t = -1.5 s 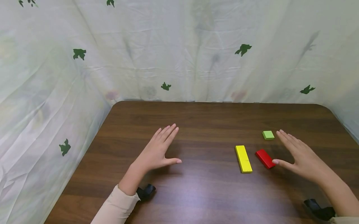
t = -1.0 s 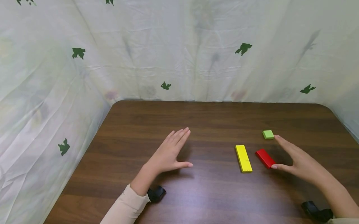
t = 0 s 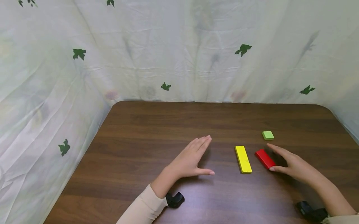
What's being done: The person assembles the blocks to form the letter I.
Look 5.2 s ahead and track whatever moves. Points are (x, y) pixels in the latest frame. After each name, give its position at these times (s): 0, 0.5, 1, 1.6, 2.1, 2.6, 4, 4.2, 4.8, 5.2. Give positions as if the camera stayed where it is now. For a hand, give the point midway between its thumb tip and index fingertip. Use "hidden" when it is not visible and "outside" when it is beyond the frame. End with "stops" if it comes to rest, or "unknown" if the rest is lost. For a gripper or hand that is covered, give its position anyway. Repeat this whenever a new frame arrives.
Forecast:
long yellow block: (243, 159) (243, 159) (243, 159) (243, 159) (243, 159) (244, 159) (243, 157) (239, 156) (223, 155) (216, 156)
left hand: (207, 155) (216, 157) (223, 158) (231, 159) (233, 158) (236, 158) (235, 157) (231, 157) (216, 156) (208, 156)
right hand: (261, 156) (257, 156) (255, 157) stops

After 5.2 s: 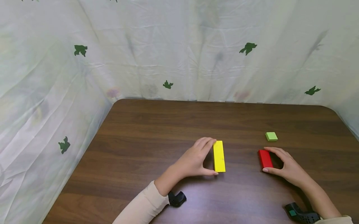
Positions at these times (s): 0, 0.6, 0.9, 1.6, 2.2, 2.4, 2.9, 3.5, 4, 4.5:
red rectangular block: (265, 159) (266, 160) (266, 159) (266, 159) (266, 159) (266, 159) (265, 159) (263, 158) (254, 160) (242, 164)

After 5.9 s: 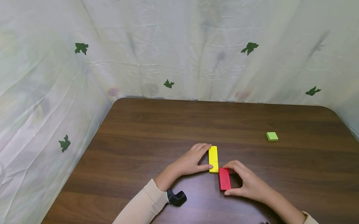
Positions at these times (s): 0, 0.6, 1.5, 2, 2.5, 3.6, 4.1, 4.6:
red rectangular block: (224, 179) (220, 182) (216, 186) (216, 187) (215, 184) stops
right hand: (218, 181) (213, 184) (209, 189) (212, 188) (210, 185) stops

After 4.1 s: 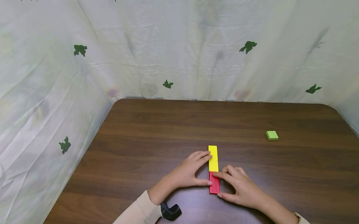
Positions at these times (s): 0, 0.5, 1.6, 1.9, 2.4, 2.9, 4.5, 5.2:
small green square block: (272, 135) (272, 135) (272, 135) (272, 135) (272, 135) (272, 135) (260, 129) (240, 129)
right hand: (209, 185) (209, 185) (236, 154) (253, 140) (264, 133) (266, 133) (255, 131) (236, 130)

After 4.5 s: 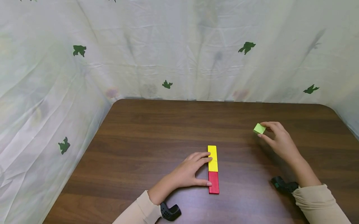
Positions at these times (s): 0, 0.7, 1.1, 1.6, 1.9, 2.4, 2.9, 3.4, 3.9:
small green square block: (259, 129) (240, 129) (227, 130) (219, 131) (216, 132) (213, 135) (212, 137) stops
right hand: (254, 131) (235, 130) (222, 132) (214, 133) (211, 134) (208, 135) (207, 137) stops

